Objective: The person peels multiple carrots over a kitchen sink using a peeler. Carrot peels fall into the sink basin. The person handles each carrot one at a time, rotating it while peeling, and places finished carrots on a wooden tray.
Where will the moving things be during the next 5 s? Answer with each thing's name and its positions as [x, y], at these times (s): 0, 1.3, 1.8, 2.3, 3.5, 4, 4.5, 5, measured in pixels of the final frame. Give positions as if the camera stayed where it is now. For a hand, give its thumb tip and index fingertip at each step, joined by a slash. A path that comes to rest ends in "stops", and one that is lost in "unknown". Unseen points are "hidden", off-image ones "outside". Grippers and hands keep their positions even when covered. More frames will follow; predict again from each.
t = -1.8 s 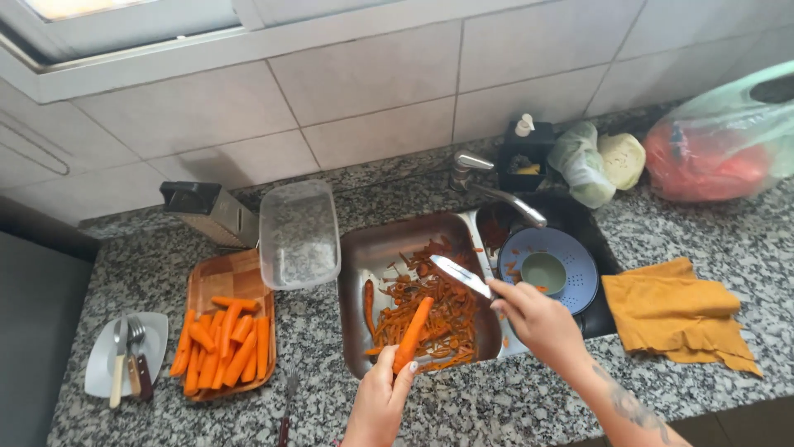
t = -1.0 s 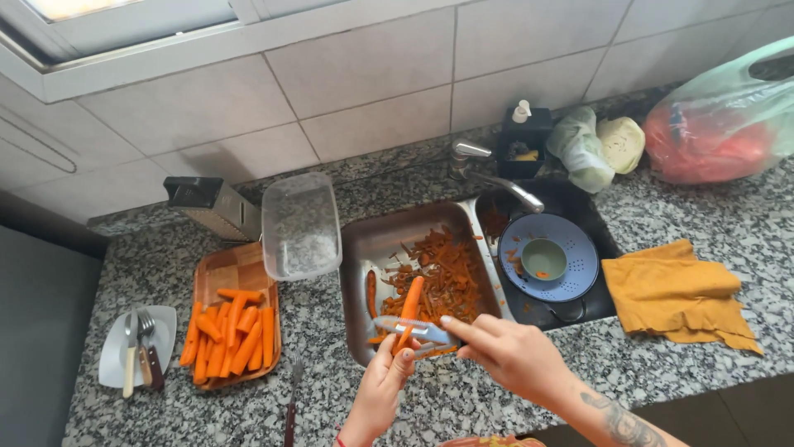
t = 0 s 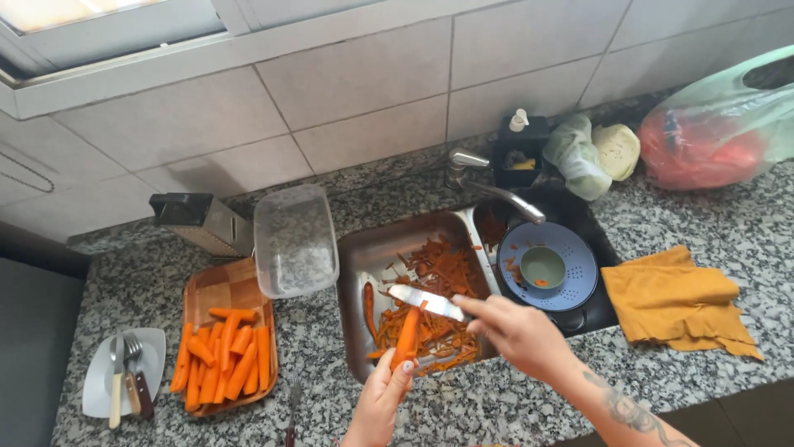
vegetable peeler with black handle: [448, 309] [438, 281] [441, 340] [432, 335] [449, 332] [445, 327] [426, 335] [424, 328]
carrot: [407, 339] [428, 332] [414, 325] [403, 326] [415, 353] [396, 330] stops
left hand: [408, 356]/[420, 359] [428, 361]/[436, 375] [410, 356]/[426, 371] [388, 356]/[413, 371] [414, 355]/[408, 373] [401, 332]/[408, 323] [396, 341]/[410, 346] [392, 342]/[410, 350]
right hand: [473, 326]/[458, 298] [444, 301]/[441, 290] [465, 353]/[447, 323] [460, 350]/[443, 321] [435, 346]/[430, 344] [424, 343]/[428, 340] [451, 350]/[433, 324] [456, 341]/[436, 319]

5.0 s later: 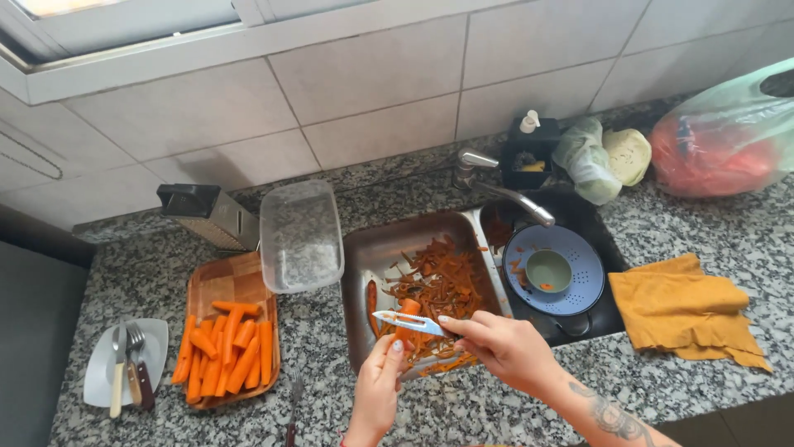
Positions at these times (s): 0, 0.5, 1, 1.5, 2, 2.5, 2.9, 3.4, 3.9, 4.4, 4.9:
vegetable peeler with black handle: [431, 327] [467, 294] [466, 287] [460, 305] [435, 345] [439, 330] [447, 327] [440, 332] [453, 308] [442, 326] [435, 344]
carrot: [406, 330] [404, 335] [406, 334] [406, 340] [410, 336] [412, 338] [415, 343] [408, 340] [404, 337] [408, 344] [407, 347]
left hand: [398, 340]/[415, 349] [392, 345]/[413, 359] [393, 344]/[412, 360] [397, 347]/[415, 366] [407, 349]/[414, 371] [406, 348]/[420, 362] [412, 351]/[421, 367] [399, 346]/[419, 364] stops
right hand: [462, 341]/[443, 318] [486, 307]/[473, 289] [490, 305]/[476, 282] [481, 326]/[471, 302] [460, 365]/[446, 336] [464, 349]/[451, 324] [472, 343]/[459, 320] [462, 352]/[454, 325] [480, 330]/[464, 304] [468, 347]/[454, 322] [462, 364]/[449, 337]

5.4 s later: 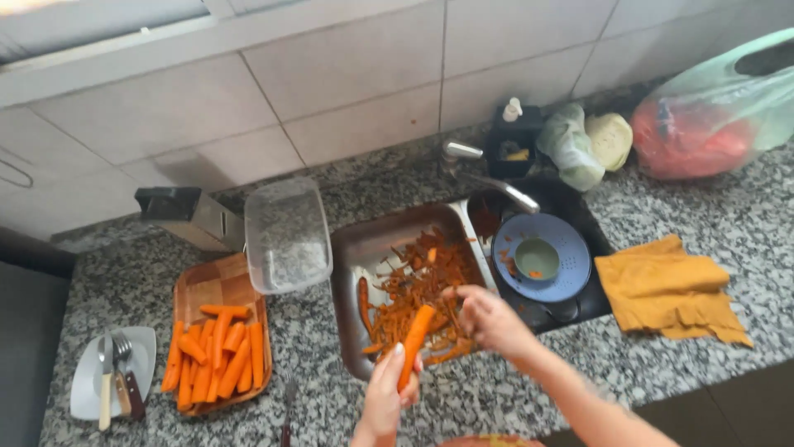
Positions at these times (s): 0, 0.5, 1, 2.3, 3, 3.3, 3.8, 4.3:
vegetable peeler with black handle: [449, 302] [433, 314] [459, 282] [426, 334] [467, 275] [437, 291] [427, 327] [441, 299]
carrot: [413, 344] [399, 337] [398, 335] [397, 337] [407, 335] [421, 346] [401, 333] [406, 334]
left hand: [400, 346]/[420, 369] [395, 341]/[415, 356] [391, 348]/[411, 359] [388, 345]/[407, 359] [396, 352]/[413, 370] [412, 350]/[437, 353] [394, 348]/[410, 358] [396, 353]/[407, 361]
right hand: [467, 299]/[444, 296] [455, 326]/[439, 292] [477, 309]/[466, 273] [451, 354]/[433, 323] [480, 292]/[468, 269] [428, 313]/[425, 323] [455, 343]/[433, 317] [469, 317]/[448, 294]

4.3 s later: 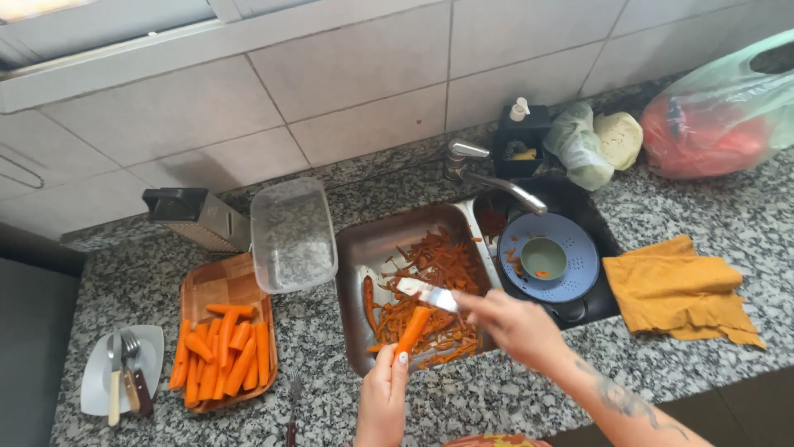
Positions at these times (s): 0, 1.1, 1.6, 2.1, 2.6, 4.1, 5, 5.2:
vegetable peeler with black handle: [448, 300] [460, 285] [463, 290] [462, 307] [436, 302] [472, 276] [490, 337] [428, 300]
carrot: [412, 335] [413, 338] [406, 339] [415, 344] [407, 332] [408, 341] [390, 359] [359, 358]
left hand: [402, 353]/[413, 362] [399, 351]/[418, 369] [391, 348]/[411, 368] [403, 351]/[423, 371] [400, 349]/[415, 356] [395, 347]/[413, 369] [384, 368]/[404, 377] [358, 373]/[365, 368]
right hand: [475, 318]/[455, 295] [482, 305]/[469, 281] [488, 311]/[472, 280] [469, 300]/[451, 285] [460, 326]/[442, 289] [494, 298]/[480, 267] [491, 333]/[495, 337] [431, 316]/[437, 320]

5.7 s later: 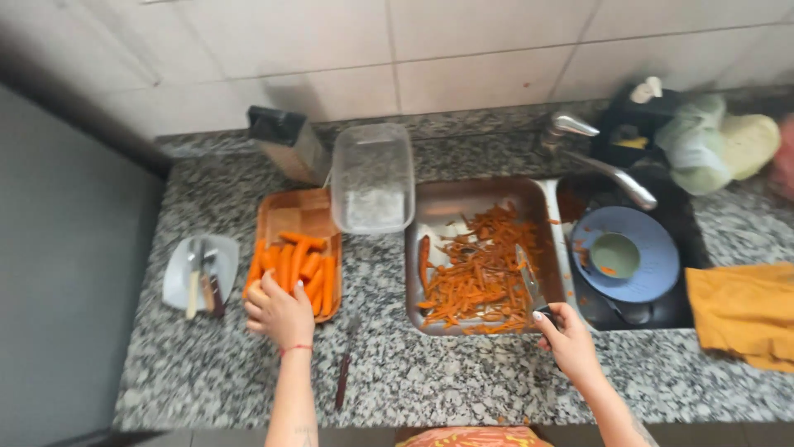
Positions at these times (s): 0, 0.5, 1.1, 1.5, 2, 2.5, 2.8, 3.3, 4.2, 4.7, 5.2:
vegetable peeler with black handle: [537, 298] [554, 321] [583, 293] [532, 271] [544, 245] [577, 331] [506, 272] [538, 244] [516, 308] [532, 275] [527, 266]
carrot: hidden hidden [515, 279] [518, 288] [497, 273] [434, 286] [467, 289] [458, 297] [482, 302] [501, 312] [496, 313]
left hand: [298, 287]/[269, 275] [496, 317]/[494, 316] [519, 288]/[521, 274] [516, 294]/[530, 277] [503, 285]/[503, 264] [453, 289]/[434, 274] [458, 301]/[447, 299] [450, 313]/[458, 310] [472, 327]/[485, 319] [487, 328]/[509, 333] [489, 331]/[505, 336]
right hand: [537, 313]/[542, 317] [564, 344]/[561, 339] [583, 307]/[579, 320] [523, 291]/[544, 293] [539, 265]/[549, 248] [572, 325]/[566, 322] [491, 280]/[492, 279] [531, 258]/[540, 239] [542, 329]/[521, 308] [510, 307]/[503, 273] [501, 281]/[496, 281]

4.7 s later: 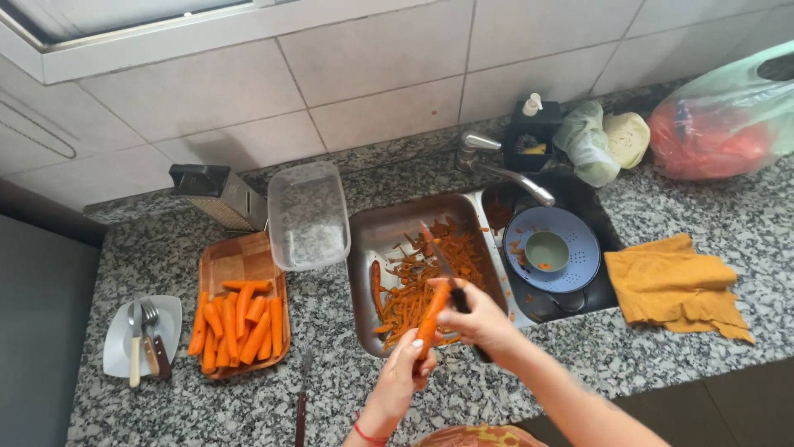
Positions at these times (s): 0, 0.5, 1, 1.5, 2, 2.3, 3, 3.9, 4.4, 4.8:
vegetable peeler with black handle: [452, 281] [446, 273] [425, 327] [456, 276] [434, 291] [433, 318] [450, 288] [438, 304] [453, 275] [437, 274]
carrot: [431, 320] [426, 322] [399, 309] [413, 328] [401, 318] [409, 311] [418, 313] [404, 308] [428, 315] [412, 309]
left hand: [419, 337]/[443, 339] [422, 340]/[440, 343] [397, 339]/[407, 329] [404, 350]/[426, 353] [402, 337]/[409, 352] [404, 334]/[413, 346] [415, 337]/[420, 341] [396, 330]/[408, 342] [413, 334]/[429, 346] [411, 334]/[417, 339]
right hand: [433, 314]/[429, 284] [424, 291]/[422, 292] [452, 342]/[428, 317] [450, 289]/[431, 289] [455, 312]/[438, 279] [463, 330]/[436, 309] [432, 287]/[423, 280] [459, 324]/[447, 296] [452, 285]/[430, 284] [447, 292]/[437, 260]

